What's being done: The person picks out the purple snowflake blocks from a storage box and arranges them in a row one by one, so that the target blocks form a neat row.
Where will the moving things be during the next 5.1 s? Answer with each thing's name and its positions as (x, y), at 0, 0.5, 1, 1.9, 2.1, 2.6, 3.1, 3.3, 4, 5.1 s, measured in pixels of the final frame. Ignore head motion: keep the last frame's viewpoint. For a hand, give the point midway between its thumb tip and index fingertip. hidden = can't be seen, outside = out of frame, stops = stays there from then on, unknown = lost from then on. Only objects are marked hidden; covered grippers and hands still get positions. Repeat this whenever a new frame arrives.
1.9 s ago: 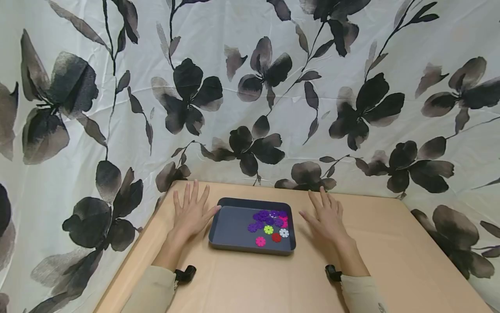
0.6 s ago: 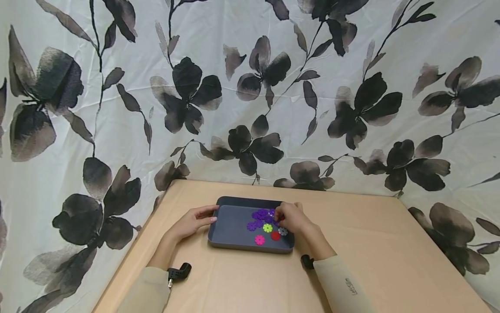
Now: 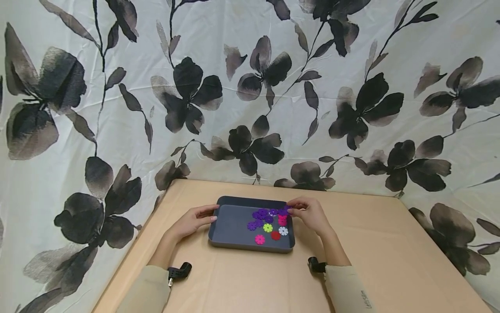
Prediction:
purple snowflake block: (285, 210) (301, 215) (302, 227) stops
purple snowflake block: (263, 212) (263, 212) (263, 212) (263, 212) (263, 212) (263, 212) (263, 212) (262, 212) (265, 214) (299, 209)
right hand: (287, 208) (301, 216) (302, 228) (302, 225) (301, 212) (276, 206) (259, 213) (258, 216) (263, 219) (300, 209)

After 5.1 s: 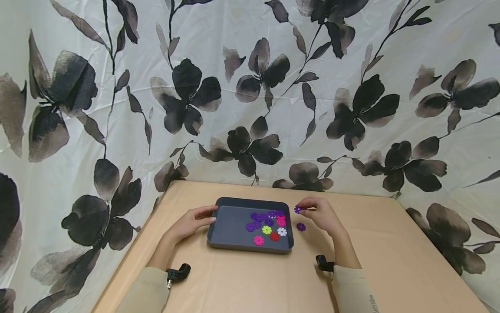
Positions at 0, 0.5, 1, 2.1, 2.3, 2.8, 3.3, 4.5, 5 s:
purple snowflake block: (298, 210) (309, 220) (310, 227) (308, 231) stops
purple snowflake block: (280, 213) (280, 213) (280, 213) (280, 213) (280, 213) (276, 213) (272, 214) (270, 217) (279, 212)
right hand: (298, 210) (310, 221) (311, 229) (281, 209) (277, 211) (274, 215) (269, 216) (267, 219) (278, 214)

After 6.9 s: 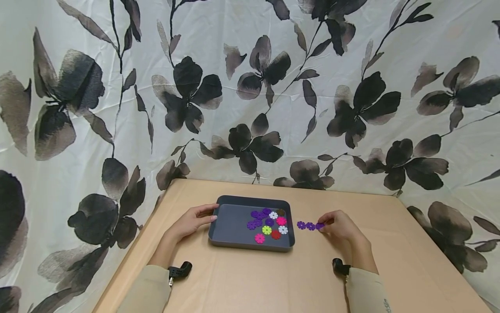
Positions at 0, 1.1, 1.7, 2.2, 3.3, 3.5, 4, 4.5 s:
purple snowflake block: (269, 222) (269, 222) (269, 222) (269, 221) (270, 222) (271, 221) (290, 208) (309, 208)
right hand: (319, 229) (298, 203) (269, 214) (267, 221) (268, 224) (270, 223) (287, 211) (308, 209)

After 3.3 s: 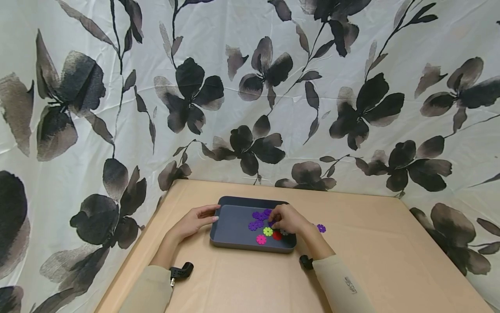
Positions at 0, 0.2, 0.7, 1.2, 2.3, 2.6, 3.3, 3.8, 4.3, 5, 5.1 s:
purple snowflake block: (271, 223) (272, 223) (291, 210) (310, 210) (330, 227) stops
right hand: (270, 226) (271, 224) (289, 212) (310, 211) (331, 229) (331, 230) (325, 209) (298, 203) (275, 208) (263, 214) (262, 215)

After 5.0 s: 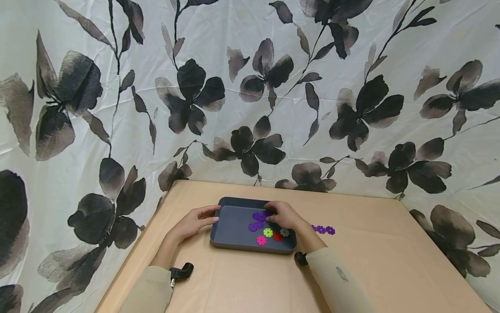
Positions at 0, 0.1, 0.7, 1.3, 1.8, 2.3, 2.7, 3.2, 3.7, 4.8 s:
purple snowflake block: (268, 213) (268, 213) (267, 214) (268, 215) (270, 214) (279, 212) (295, 208) (314, 208) (330, 216) (340, 229)
right hand: (263, 214) (263, 216) (264, 219) (264, 221) (268, 220) (278, 213) (295, 209) (315, 210) (330, 218) (340, 232)

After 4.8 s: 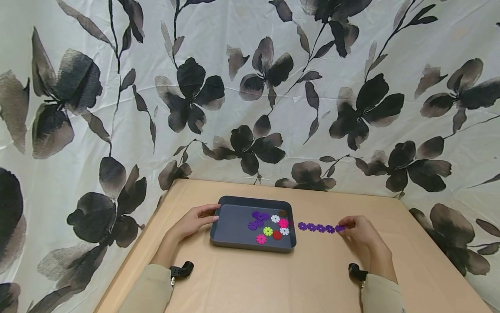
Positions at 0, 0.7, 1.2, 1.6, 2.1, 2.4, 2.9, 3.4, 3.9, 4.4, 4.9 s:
purple snowflake block: (261, 216) (261, 216) (261, 216) (261, 216) (261, 216) (261, 216) (261, 216) (260, 217) (261, 217) (273, 214) (291, 208)
right hand: (340, 231) (325, 212) (294, 208) (274, 210) (264, 213) (261, 215) (257, 219) (257, 221) (257, 221) (271, 215) (292, 209)

